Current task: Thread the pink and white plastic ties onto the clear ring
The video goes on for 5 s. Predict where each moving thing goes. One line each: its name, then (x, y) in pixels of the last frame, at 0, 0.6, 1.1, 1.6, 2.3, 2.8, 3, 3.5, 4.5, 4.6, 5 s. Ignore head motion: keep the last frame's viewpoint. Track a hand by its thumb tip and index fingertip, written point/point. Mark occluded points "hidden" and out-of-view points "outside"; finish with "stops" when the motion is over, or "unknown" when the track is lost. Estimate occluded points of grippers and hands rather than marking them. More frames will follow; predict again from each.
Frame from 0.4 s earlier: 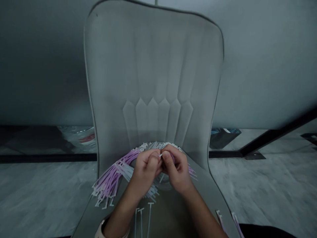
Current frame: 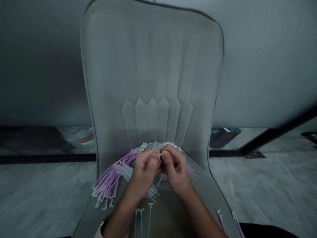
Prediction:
pink plastic tie with white head: (161, 155) (160, 155) (160, 157) (160, 155) (162, 154) (162, 156) (164, 156) (174, 160) (179, 160) (179, 161) (180, 168)
left hand: (163, 153)/(153, 166) (160, 154)/(154, 167) (159, 153)/(153, 167) (160, 153)/(153, 171) (158, 153)/(159, 163) (163, 156)/(158, 171) (163, 157)/(160, 173) (166, 166)/(159, 175) (165, 166)/(163, 178) (166, 166)/(163, 178) (166, 161)/(165, 175)
right hand: (163, 151)/(163, 165) (160, 155)/(162, 168) (160, 157)/(162, 168) (160, 155)/(162, 169) (162, 152)/(164, 165) (162, 156)/(163, 169) (162, 157)/(163, 170) (163, 159)/(173, 172) (167, 159)/(176, 173) (167, 159)/(176, 174) (171, 151)/(176, 166)

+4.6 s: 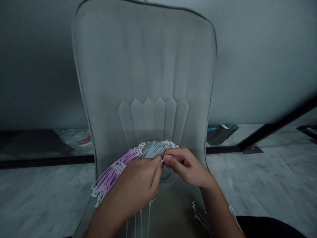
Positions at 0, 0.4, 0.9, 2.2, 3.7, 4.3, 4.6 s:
pink plastic tie with white head: (175, 158) (176, 165) (178, 168) (162, 151) (162, 155) (162, 154) (161, 152)
left hand: (163, 163)/(160, 176) (162, 159)/(161, 172) (162, 152)/(161, 165) (162, 151)/(154, 162) (159, 150)/(154, 163) stops
right hand: (163, 157)/(172, 171) (166, 149)/(172, 163) (170, 144)/(171, 157) (162, 145)/(166, 159) (162, 146)/(163, 159) stops

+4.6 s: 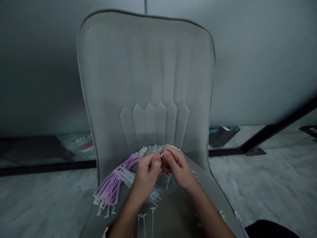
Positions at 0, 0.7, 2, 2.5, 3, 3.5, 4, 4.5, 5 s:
pink plastic tie with white head: (163, 157) (162, 158) (162, 158) (168, 161) (172, 160) (172, 159) (171, 159) (172, 163) (175, 166)
left hand: (159, 155)/(157, 169) (158, 154)/(157, 170) (160, 157)/(156, 172) (158, 166)/(154, 178) (161, 165)/(157, 175) (167, 167)/(161, 175) (156, 167)/(161, 175) (156, 170)/(158, 180) (161, 170)/(157, 170)
right hand: (163, 151)/(165, 164) (163, 153)/(163, 165) (161, 158)/(164, 171) (158, 160)/(168, 172) (161, 158)/(169, 171) (161, 157)/(170, 170) (161, 157)/(164, 172) (159, 166)/(166, 176) (161, 168)/(171, 179)

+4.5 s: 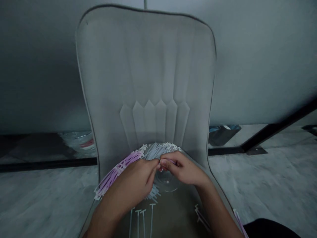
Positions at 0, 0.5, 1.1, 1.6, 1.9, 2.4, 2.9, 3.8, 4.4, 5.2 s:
pink plastic tie with white head: (171, 160) (174, 163) (177, 161) (179, 160) (178, 160) (179, 158) (179, 161) (182, 156) (179, 158) (183, 167)
pink plastic tie with white head: hidden (151, 163) (153, 163) (154, 164) (159, 163) (159, 162) (158, 161) (157, 158) (158, 165) (158, 164)
left hand: (155, 167)/(157, 177) (160, 167)/(156, 167) (165, 164)/(161, 168) (168, 163)/(165, 168) (170, 167)/(168, 169) (171, 162)/(169, 165) (166, 162)/(170, 161) (165, 158)/(165, 162) (166, 163)/(168, 166) (164, 161)/(167, 165)
right hand: (158, 163)/(165, 173) (160, 165)/(170, 176) (166, 161)/(176, 174) (165, 160)/(177, 171) (166, 163)/(179, 172) (167, 155)/(178, 167) (168, 151)/(175, 164) (170, 152)/(177, 164) (167, 157)/(177, 169) (168, 152)/(177, 165)

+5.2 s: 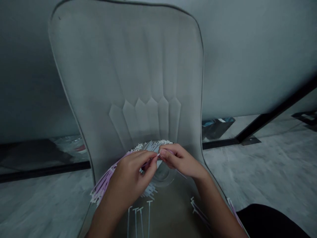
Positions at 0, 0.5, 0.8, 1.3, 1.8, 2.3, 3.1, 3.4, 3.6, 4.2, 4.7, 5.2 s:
pink plastic tie with white head: (174, 163) (172, 155) (172, 156) (173, 168) (173, 165) stops
pink plastic tie with white head: (150, 163) (150, 168) (151, 168) (147, 163) (146, 156) (146, 157) (147, 156) (148, 157) (147, 157) (148, 159) (147, 156) (148, 155)
left hand: (155, 160)/(159, 163) (157, 163)/(161, 170) (158, 163)/(159, 173) (156, 159)/(158, 166) (154, 154)/(158, 155) (154, 153)/(156, 154) (155, 155)/(158, 155) (156, 155)/(159, 157) (156, 155)/(159, 156) (158, 154)/(160, 154) stops
right hand: (159, 150)/(169, 162) (159, 156)/(171, 165) (158, 159)/(171, 165) (159, 152)/(163, 162) (161, 147)/(163, 156) (161, 147)/(161, 154) (162, 150)/(161, 159) (162, 151)/(160, 160) (162, 152)/(159, 161) (162, 147)/(161, 156) stops

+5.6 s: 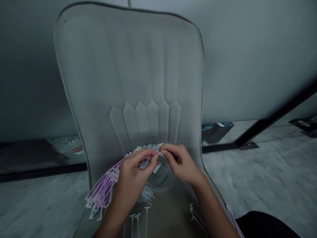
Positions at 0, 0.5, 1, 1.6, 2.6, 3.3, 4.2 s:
pink plastic tie with white head: (171, 169) (171, 169) (171, 169) (172, 170) (174, 173) (179, 173) (190, 187)
pink plastic tie with white head: (147, 159) (146, 157) (145, 159) (145, 159) (147, 159) (152, 164) (120, 175)
left hand: (156, 156)/(159, 157) (155, 155)/(155, 154) (155, 155)/(157, 155) (155, 156)/(156, 155) (159, 157)/(160, 156) (164, 164)/(165, 161) (129, 186)/(123, 182)
right hand: (162, 152)/(161, 161) (160, 149)/(159, 158) (161, 151)/(159, 158) (161, 151)/(160, 160) (162, 153)/(161, 164) (167, 158)/(166, 157) (189, 191)/(189, 195)

